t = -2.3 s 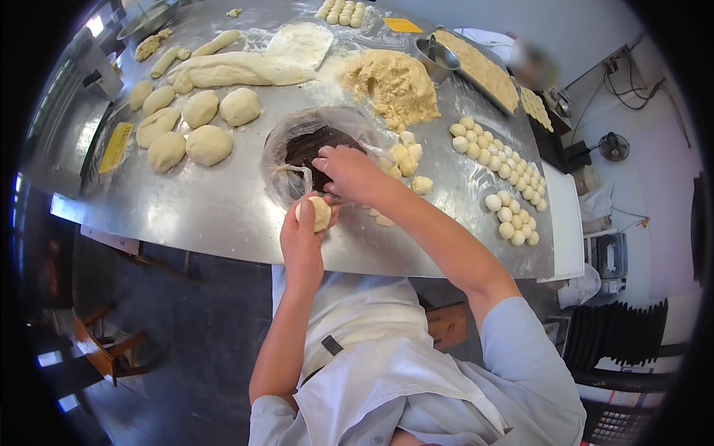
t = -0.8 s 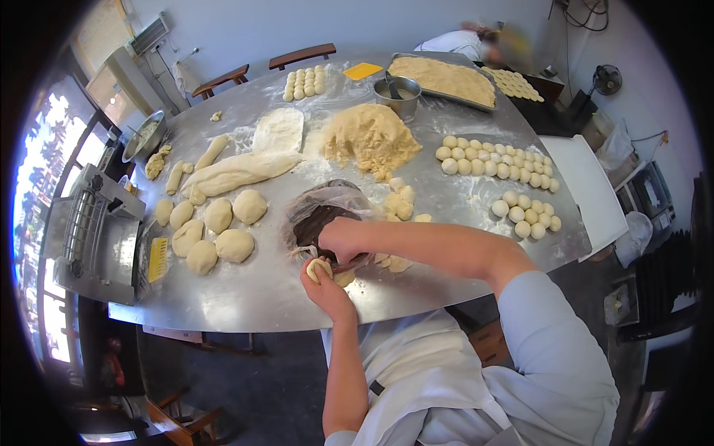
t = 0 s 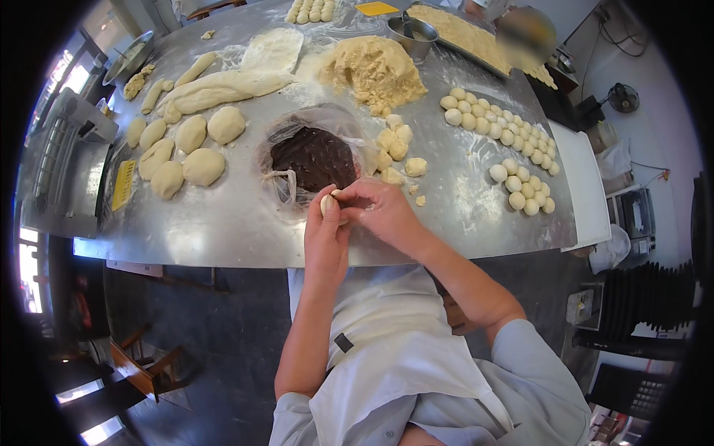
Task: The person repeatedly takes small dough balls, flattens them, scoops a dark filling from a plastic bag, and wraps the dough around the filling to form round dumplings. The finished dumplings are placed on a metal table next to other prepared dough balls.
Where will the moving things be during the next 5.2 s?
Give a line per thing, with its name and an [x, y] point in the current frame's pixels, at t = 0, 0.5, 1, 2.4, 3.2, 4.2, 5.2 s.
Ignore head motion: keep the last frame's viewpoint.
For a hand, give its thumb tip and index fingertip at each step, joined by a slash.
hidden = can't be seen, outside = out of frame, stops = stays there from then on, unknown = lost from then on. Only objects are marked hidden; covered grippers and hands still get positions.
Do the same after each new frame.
small dough ball: [330, 205] [344, 211] [355, 214] [393, 224] [397, 224] [401, 236] [428, 222]
left hand: [324, 201]/[336, 188] [336, 205]/[340, 189] [350, 210]/[354, 194] [394, 216]/[399, 202] [382, 217]/[401, 216] [382, 224]/[409, 232] [449, 236]/[459, 211]
right hand: [346, 213]/[340, 193] [371, 211]/[369, 197] [371, 219]/[365, 205] [392, 233]/[393, 204] [409, 228]/[395, 188] [411, 218]/[389, 213] [472, 220]/[471, 206]

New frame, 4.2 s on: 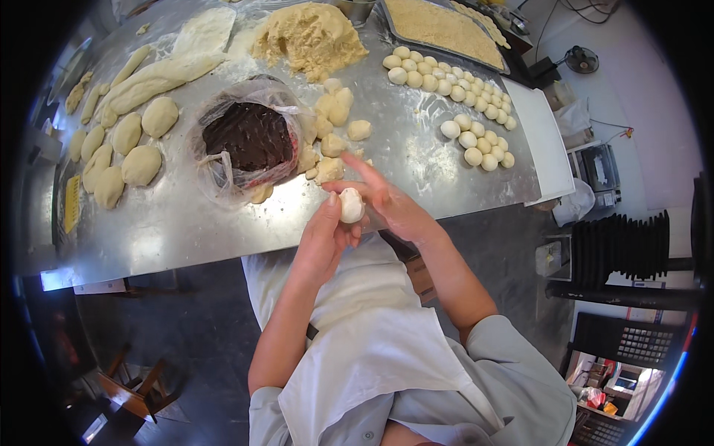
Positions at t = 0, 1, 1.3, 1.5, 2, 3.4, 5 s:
small dough ball: [350, 205] [379, 187] [386, 183] [386, 181] [455, 148] stops
small dough ball: [358, 130] [358, 130] [358, 130] [358, 130] [358, 130] [404, 170] [305, 190]
left hand: [328, 194]/[359, 199] [403, 199]/[412, 172] [334, 208]/[348, 195] [331, 210]/[344, 200] [334, 215]/[345, 207] [369, 215]/[369, 199] [293, 188]/[303, 175]
right hand: [357, 184]/[334, 182] [427, 180]/[424, 166] [385, 202]/[403, 165] [377, 193]/[393, 161] [439, 161]/[455, 144] [405, 180]/[407, 156] [319, 195]/[316, 185]

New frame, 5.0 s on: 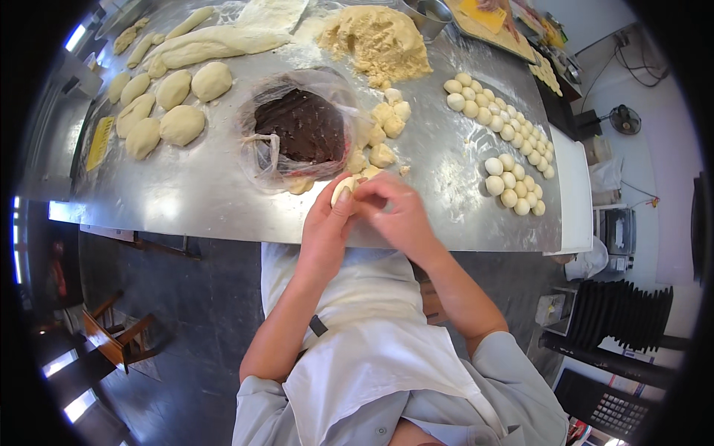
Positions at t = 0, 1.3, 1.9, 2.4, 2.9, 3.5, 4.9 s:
small dough ball: [347, 193] [265, 171] [267, 176] [291, 185] [305, 191] [314, 192] [372, 209]
left hand: [337, 189]/[347, 177] [261, 162]/[265, 157] [259, 167]/[264, 158] [288, 179]/[295, 166] [300, 189]/[303, 167] [306, 188]/[313, 169] [372, 207]/[381, 199]
right hand: [359, 202]/[358, 190] [292, 155]/[276, 140] [303, 152]/[298, 143] [307, 194]/[313, 183] [323, 198]/[319, 182] [355, 197]/[356, 164] [365, 223]/[363, 184]

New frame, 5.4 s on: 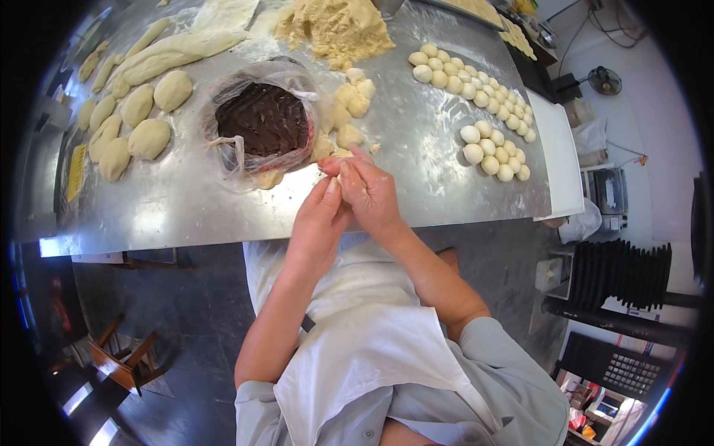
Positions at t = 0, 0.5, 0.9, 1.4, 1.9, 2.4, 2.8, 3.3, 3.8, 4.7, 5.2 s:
small dough ball: [338, 185] [354, 188] [354, 194] [362, 199] [376, 199] [396, 177] [410, 162] [468, 118] stops
small dough ball: [365, 88] [365, 88] [365, 88] [365, 88] [365, 88] [365, 88] [365, 88] [365, 88] [365, 87] [409, 164] [395, 168]
left hand: [327, 177]/[348, 169] [329, 178]/[355, 174] [330, 182]/[359, 183] [340, 182]/[368, 185] [370, 176]/[387, 171] [368, 191]/[380, 171] [344, 208]/[357, 200] [354, 210]/[364, 202] [355, 209]/[364, 202] [383, 208]/[388, 200] [369, 200]/[375, 193]
right hand: [336, 177]/[328, 165] [339, 180]/[332, 161] [338, 184]/[331, 171] [346, 187]/[337, 169] [379, 199]/[383, 165] [410, 199]/[423, 167] [402, 169]/[413, 145] [477, 108]/[479, 99] [365, 92]/[372, 80] [410, 173]/[411, 153] [382, 126]/[405, 102]

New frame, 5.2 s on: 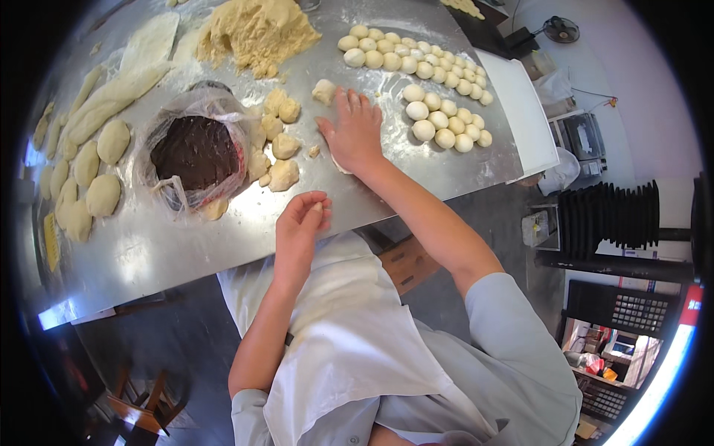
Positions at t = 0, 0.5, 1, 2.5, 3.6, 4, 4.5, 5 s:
small dough ball: [343, 164] [326, 197] [272, 213] [187, 198] [216, 219] [216, 226] [198, 232] [192, 238]
left hand: [320, 205]/[326, 195] [303, 187]/[320, 181] [254, 201]/[272, 186] [192, 185]/[186, 177] [193, 214]/[206, 191] [207, 216]/[214, 194] [203, 222]/[200, 200] [193, 233]/[186, 207]
right hand: [322, 122]/[342, 92] [325, 194]/[327, 175] [309, 171]/[306, 163] [203, 157]/[189, 147] [235, 206]/[221, 181] [239, 219]/[218, 205] [218, 214]/[203, 209] [193, 186]/[181, 161]

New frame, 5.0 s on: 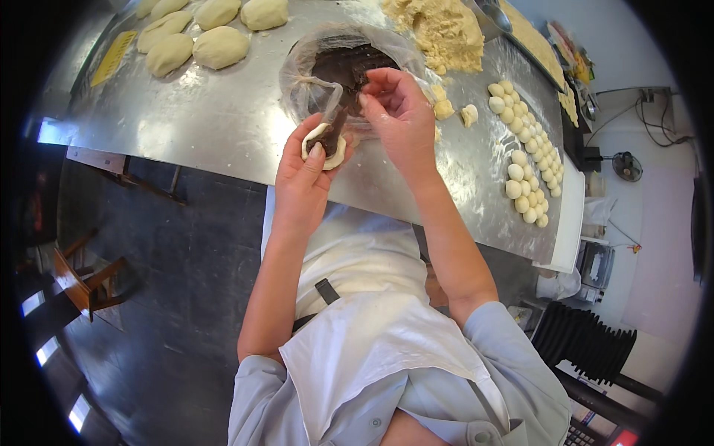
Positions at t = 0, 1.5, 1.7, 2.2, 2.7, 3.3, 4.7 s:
small dough ball: [324, 147] [317, 151] [318, 152] [330, 148] [350, 153] [405, 177] [433, 175]
left hand: [321, 144]/[323, 118] [292, 139]/[313, 126] [292, 140]/[315, 129] [305, 134]/[328, 122] [347, 140]/[351, 124] [412, 172]/[417, 171] [432, 163]/[440, 170]
right hand: [357, 106]/[362, 79] [370, 87]/[371, 70] [372, 91]/[365, 75] [361, 129]/[359, 112] [376, 166]/[369, 145] [394, 187]/[404, 152] [432, 174]/[429, 153]

